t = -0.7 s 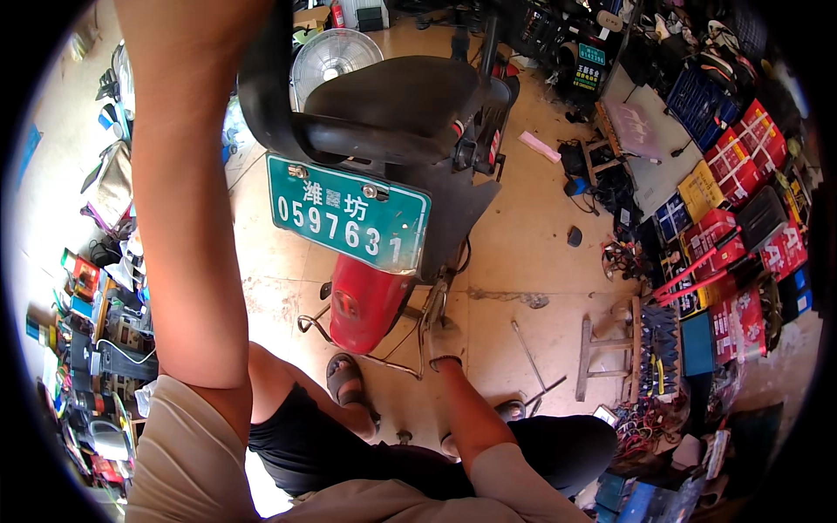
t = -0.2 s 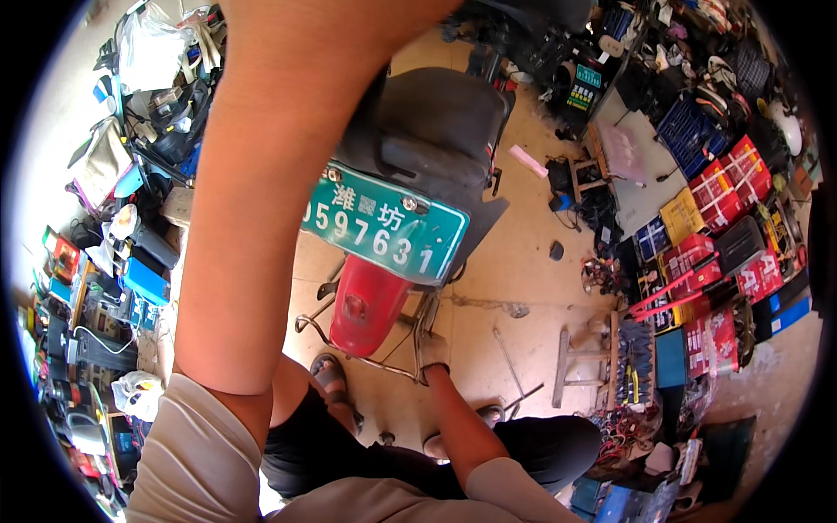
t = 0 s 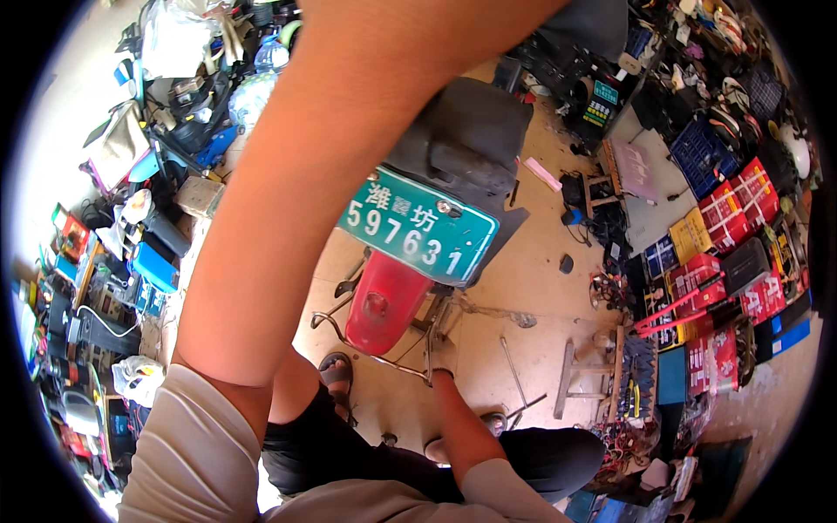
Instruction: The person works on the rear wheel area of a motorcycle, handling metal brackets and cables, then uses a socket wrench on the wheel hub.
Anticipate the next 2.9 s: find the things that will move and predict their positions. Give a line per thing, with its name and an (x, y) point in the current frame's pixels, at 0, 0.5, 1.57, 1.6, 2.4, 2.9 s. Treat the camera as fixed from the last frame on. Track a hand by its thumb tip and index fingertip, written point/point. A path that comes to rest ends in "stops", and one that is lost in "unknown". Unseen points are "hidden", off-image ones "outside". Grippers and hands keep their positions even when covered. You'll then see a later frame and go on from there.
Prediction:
metal L-shaped socket wrench: (435, 332) (441, 387) (424, 425) stops
right hand: (435, 333)/(428, 343) (474, 342)/(471, 348) (440, 283)/(406, 264) stops

